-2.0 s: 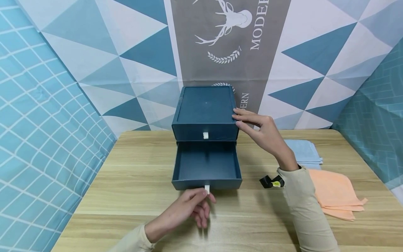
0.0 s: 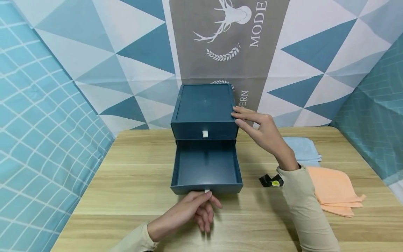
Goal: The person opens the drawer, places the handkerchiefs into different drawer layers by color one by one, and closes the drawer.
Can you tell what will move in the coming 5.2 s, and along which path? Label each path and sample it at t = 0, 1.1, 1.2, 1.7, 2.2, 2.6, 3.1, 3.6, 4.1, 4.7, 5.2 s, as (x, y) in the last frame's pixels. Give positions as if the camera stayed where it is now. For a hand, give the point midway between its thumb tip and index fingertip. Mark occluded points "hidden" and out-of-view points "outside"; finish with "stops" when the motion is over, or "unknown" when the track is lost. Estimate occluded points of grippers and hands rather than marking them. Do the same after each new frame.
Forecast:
orange handkerchief: (332, 190) (332, 190) (332, 190) (332, 190) (332, 190) (332, 190) (319, 192) stops
right hand: (231, 119) (279, 144) (285, 146) (308, 151) (319, 166) (326, 174) (331, 176) (331, 177) (332, 177) (338, 177) (343, 175)

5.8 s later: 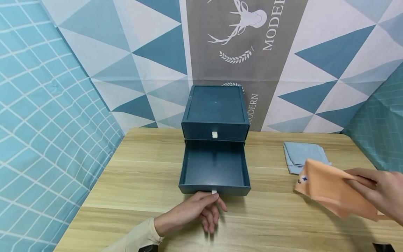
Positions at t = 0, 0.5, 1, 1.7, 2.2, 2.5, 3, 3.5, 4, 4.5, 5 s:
dark blue drawer with white tab: (215, 174) (215, 173) (215, 174) (214, 174) (214, 174) (214, 174) (215, 177) (214, 184) (214, 188) stops
orange handkerchief: (335, 188) (329, 181) (321, 173) (307, 160) (292, 152) (273, 149) (236, 150) (217, 158) (216, 163) (211, 167) (211, 166)
right hand: (348, 177) (344, 171) (338, 164) (324, 154) (310, 148) (290, 146) (247, 144) (226, 148) (217, 151) (210, 156) (213, 154)

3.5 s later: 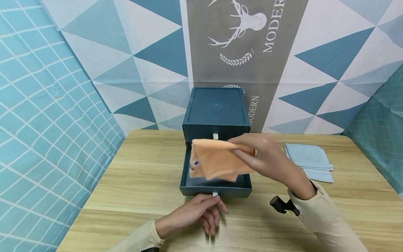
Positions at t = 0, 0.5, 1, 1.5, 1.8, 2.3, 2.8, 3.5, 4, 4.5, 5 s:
dark blue drawer with white tab: (215, 185) (215, 190) (215, 190) (215, 190) (215, 190) hidden hidden (215, 190) (216, 188) (215, 182) (216, 176)
orange handkerchief: (218, 160) (217, 165) (212, 168) (213, 168) (217, 165) stops
right hand: (227, 150) (218, 153) (211, 158) (214, 156) (217, 154) (239, 122) (239, 125) stops

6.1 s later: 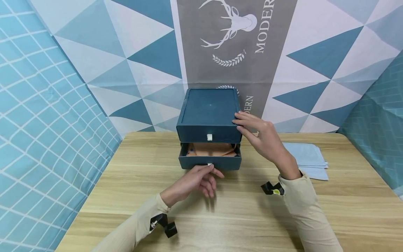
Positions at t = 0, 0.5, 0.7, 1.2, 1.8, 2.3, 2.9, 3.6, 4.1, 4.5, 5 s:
dark blue drawer with white tab: (210, 160) (210, 153) stops
left hand: (216, 172) (216, 162) (216, 161) (216, 158) (212, 175) (213, 172) (214, 171) (213, 173) (214, 177) (214, 180) (213, 181)

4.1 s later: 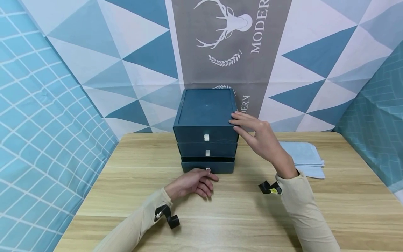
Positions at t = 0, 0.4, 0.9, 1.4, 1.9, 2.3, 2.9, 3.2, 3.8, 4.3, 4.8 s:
dark blue drawer with white tab: (208, 165) (207, 168) (208, 169) (207, 171) (208, 174) (208, 177) (206, 182) (207, 185) (204, 188) stops
left hand: (211, 177) (211, 180) (211, 182) (211, 186) (211, 194) (212, 200) (212, 210) (212, 217) (213, 225) stops

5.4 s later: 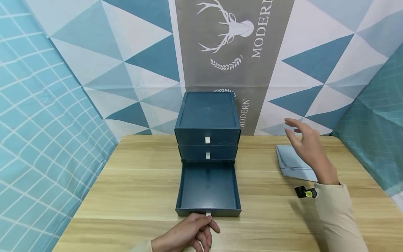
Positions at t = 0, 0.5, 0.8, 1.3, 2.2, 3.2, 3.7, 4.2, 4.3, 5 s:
light blue handkerchief: (295, 162) (295, 162) (295, 162) (295, 162) (296, 167) (294, 167) (290, 160) (281, 157) hidden hidden
right hand: (284, 125) (307, 129) (305, 136) (303, 147) (304, 153) (304, 148) (300, 141) (297, 137) (298, 137) (301, 138)

